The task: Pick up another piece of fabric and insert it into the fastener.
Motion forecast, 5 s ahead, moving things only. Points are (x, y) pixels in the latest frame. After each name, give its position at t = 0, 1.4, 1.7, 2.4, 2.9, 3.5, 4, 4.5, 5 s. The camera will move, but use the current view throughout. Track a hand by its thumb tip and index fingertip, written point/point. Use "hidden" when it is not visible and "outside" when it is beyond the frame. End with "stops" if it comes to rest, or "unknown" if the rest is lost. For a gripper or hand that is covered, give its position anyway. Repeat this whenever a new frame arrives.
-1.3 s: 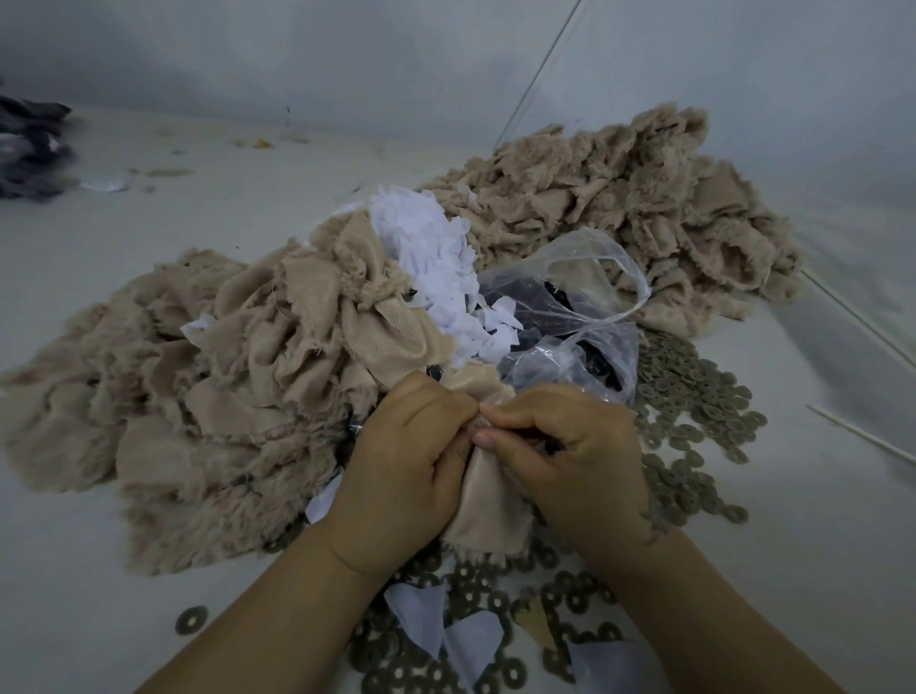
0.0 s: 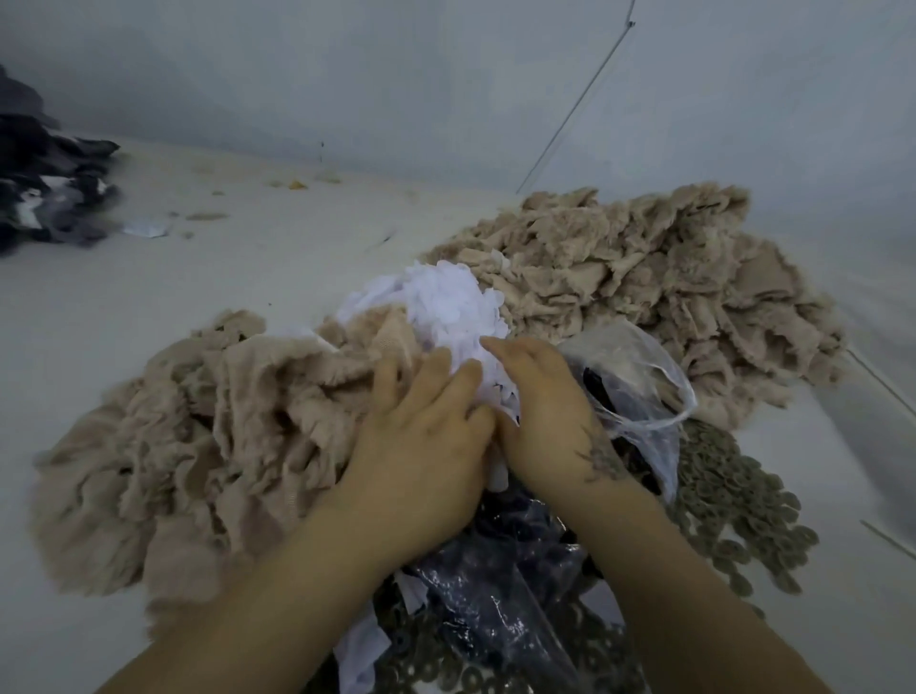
beige plush fabric piece: (375, 358) (366, 380) stops
bunch of white fabric cutouts: (447, 322) (463, 347) (458, 335) (450, 322) (443, 317) stops
small white fabric cutout: hidden (591, 405) (582, 429) (503, 419) (579, 611) (562, 574) stops
left hand: (470, 448)/(466, 423) (418, 415)/(437, 406) (502, 420)/(519, 374) (495, 416)/(509, 410) (587, 612)/(590, 609) (557, 527)/(572, 482) (700, 358)/(687, 350) (638, 346)/(671, 290) (625, 312)/(642, 317)
right hand: (491, 397)/(480, 342) (606, 413)/(588, 429) (584, 428)/(559, 430) (493, 442)/(478, 422) (577, 429)/(562, 414) (591, 431)/(605, 378) (683, 374)/(719, 342) (644, 340)/(722, 291) (703, 334)/(704, 323)

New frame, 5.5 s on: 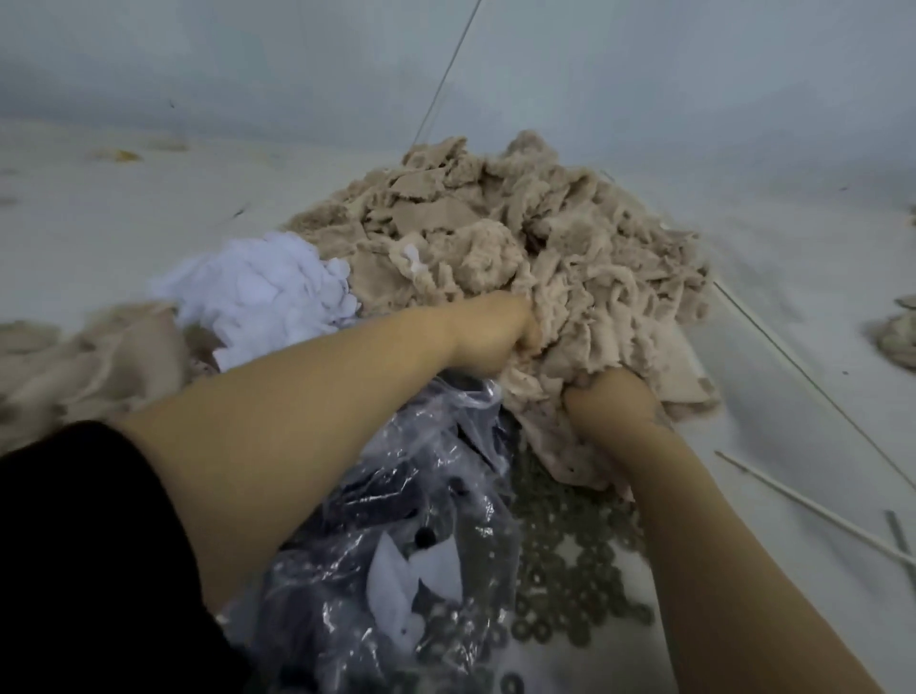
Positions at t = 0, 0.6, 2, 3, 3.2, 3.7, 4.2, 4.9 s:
beige plush fabric piece: hidden hidden (396, 471) (346, 581) (317, 623) (302, 589) (311, 539) (319, 618)
large heap of beige plush pieces: (544, 279) (534, 309) stops
left hand: (474, 346)/(505, 356) (440, 497)/(439, 485) (350, 451)/(328, 430) (262, 456)/(225, 403) (246, 458)/(236, 441) (250, 453)/(262, 506) (235, 427)/(245, 458) (260, 493)/(313, 445)
right hand: (575, 378)/(584, 370) (497, 403)/(505, 359) (453, 472)/(460, 369) (335, 574)/(330, 509) (337, 541)/(305, 517) (391, 473)/(353, 455) (475, 447)/(438, 437) (376, 478)/(319, 491)

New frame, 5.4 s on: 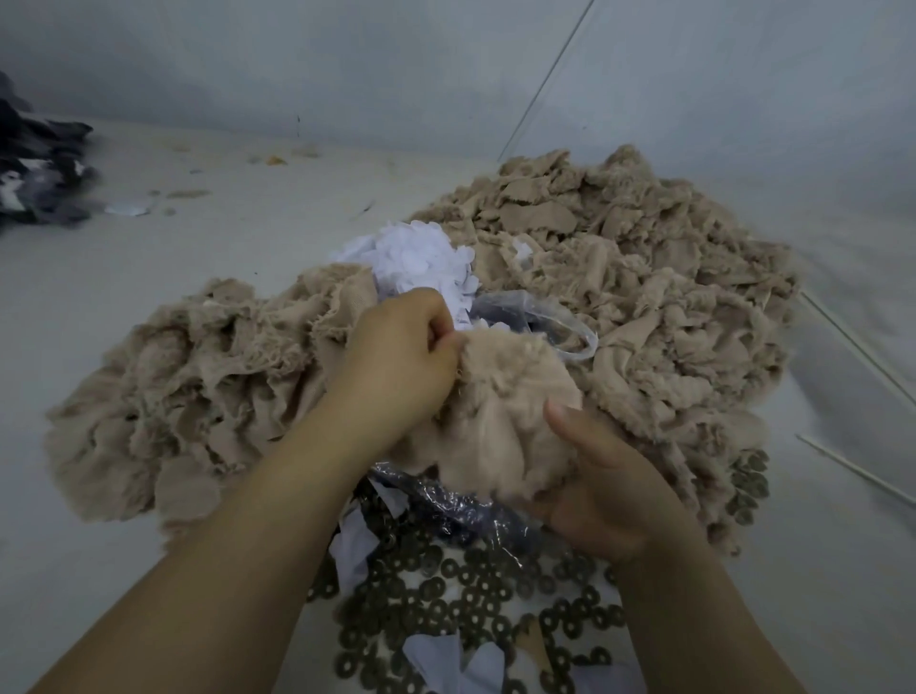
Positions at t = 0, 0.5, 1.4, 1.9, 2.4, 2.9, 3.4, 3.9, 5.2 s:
beige plush fabric piece: (497, 415) (477, 440) (479, 461) (489, 465) (481, 482) (493, 485) (481, 483) (475, 484) (488, 475)
left hand: (456, 329)/(444, 346) (454, 349)/(442, 361) (475, 405)/(471, 418) (482, 398)/(472, 437) (471, 390)/(460, 431) (478, 401)/(466, 442) (498, 437)/(463, 439) (463, 401)/(466, 438) (465, 408)/(460, 448)
right hand: (531, 395)/(478, 386) (505, 392)/(467, 385) (512, 398)/(478, 398) (488, 417)/(455, 413) (486, 423)/(445, 411) (494, 425)/(444, 422) (491, 424)/(462, 423) (484, 417)/(452, 422) (499, 442)/(474, 422)

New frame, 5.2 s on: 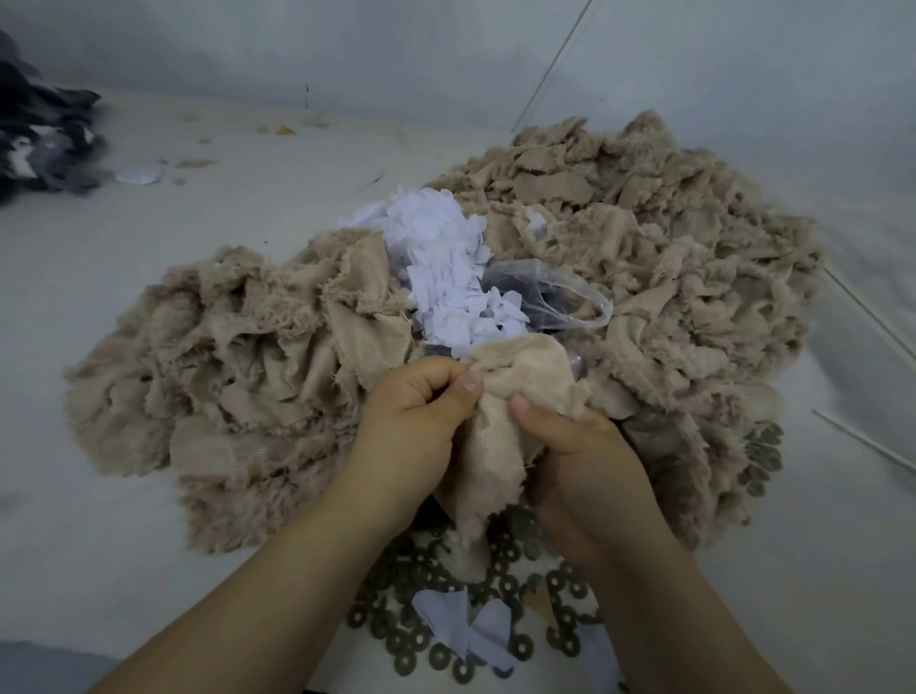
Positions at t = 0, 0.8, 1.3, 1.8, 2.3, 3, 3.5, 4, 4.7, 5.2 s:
beige plush fabric piece: (498, 436) (496, 452) (496, 438) (493, 406) (500, 404) (489, 414) (494, 421) (490, 419) (489, 421) (507, 439)
left hand: (476, 369)/(470, 410) (481, 372)/(466, 422) (489, 358)/(484, 404) (462, 323)/(466, 355) (473, 335)/(481, 357) (464, 338)/(469, 362) (468, 344)/(473, 368) (464, 346)/(469, 370) (464, 348)/(469, 371) (494, 362)/(498, 384)
right hand: (510, 404)/(484, 386) (505, 405)/(480, 388) (512, 373)/(473, 374) (567, 335)/(559, 341) (539, 325)/(544, 324) (535, 331)/(527, 324) (519, 325)/(527, 314) (541, 332)/(534, 325) (558, 308)/(552, 306) (517, 416)/(500, 429)

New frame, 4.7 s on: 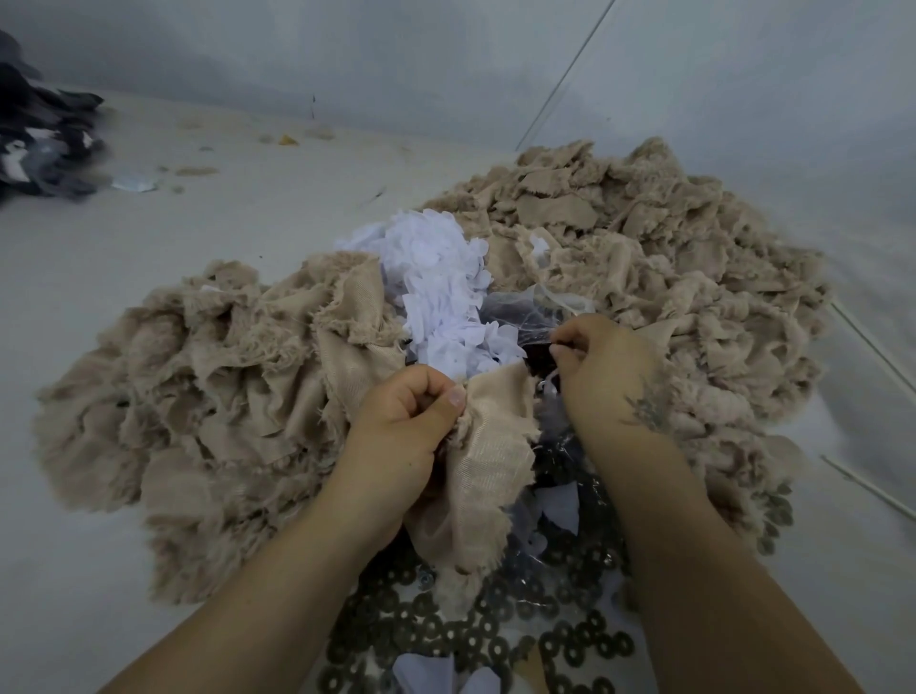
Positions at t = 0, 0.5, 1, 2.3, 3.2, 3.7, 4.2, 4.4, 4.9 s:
beige plush fabric piece: (484, 469) (502, 490) (505, 496) (500, 509) (501, 507) (497, 505) (499, 505) stops
left hand: (460, 388)/(464, 416) (491, 407)/(495, 432) (532, 457)/(495, 423) (491, 413)/(500, 448) (506, 436)/(503, 449) (507, 446)/(503, 458) (499, 430)/(491, 451) (505, 434)/(494, 455) (497, 426)/(502, 453)
right hand: (559, 343)/(554, 340) (513, 463)/(496, 479) (521, 424)/(513, 485) (507, 437)/(461, 442) (525, 453)/(502, 430) (500, 448)/(496, 428) (535, 434)/(509, 461) (515, 436)/(498, 434) (521, 441)/(498, 420)

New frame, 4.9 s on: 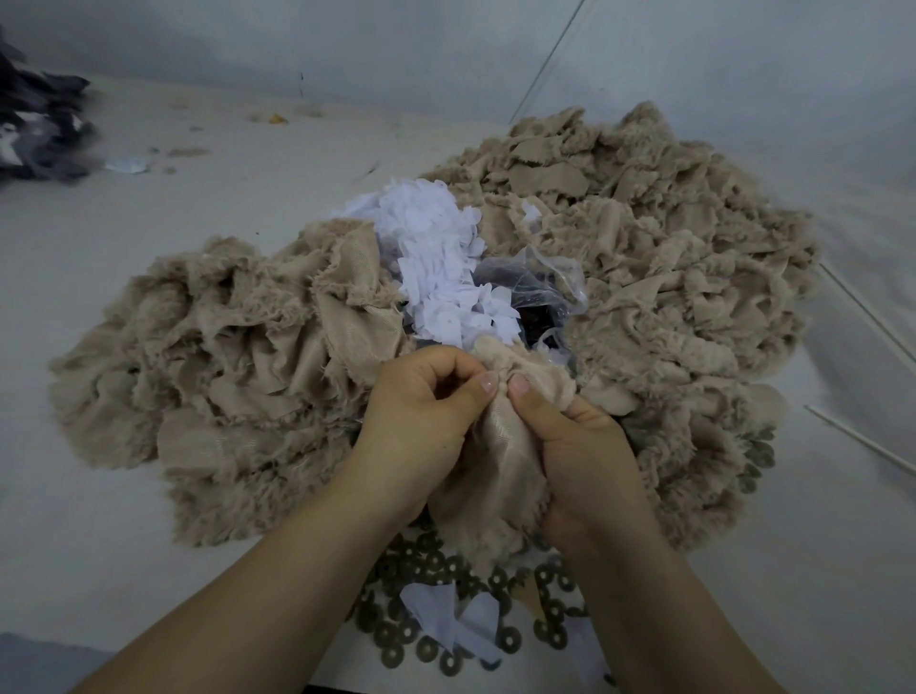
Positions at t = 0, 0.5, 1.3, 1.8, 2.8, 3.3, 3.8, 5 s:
beige plush fabric piece: (497, 451) (498, 451) (504, 455) (503, 442) (510, 443) (530, 427) (531, 424) (508, 441)
left hand: (490, 374)/(495, 396) (495, 370)/(501, 392) (476, 373)/(479, 402) (490, 372)/(476, 401) (509, 418)/(533, 404) (513, 416)/(536, 407) (509, 431)/(537, 423) (507, 434)/(515, 425)
right hand: (512, 385)/(491, 370) (512, 378)/(507, 377) (518, 389)/(495, 377) (512, 386)/(501, 377) (527, 410)/(502, 403) (725, 467)/(752, 453) (729, 460)/(732, 462) (556, 404)/(541, 370)

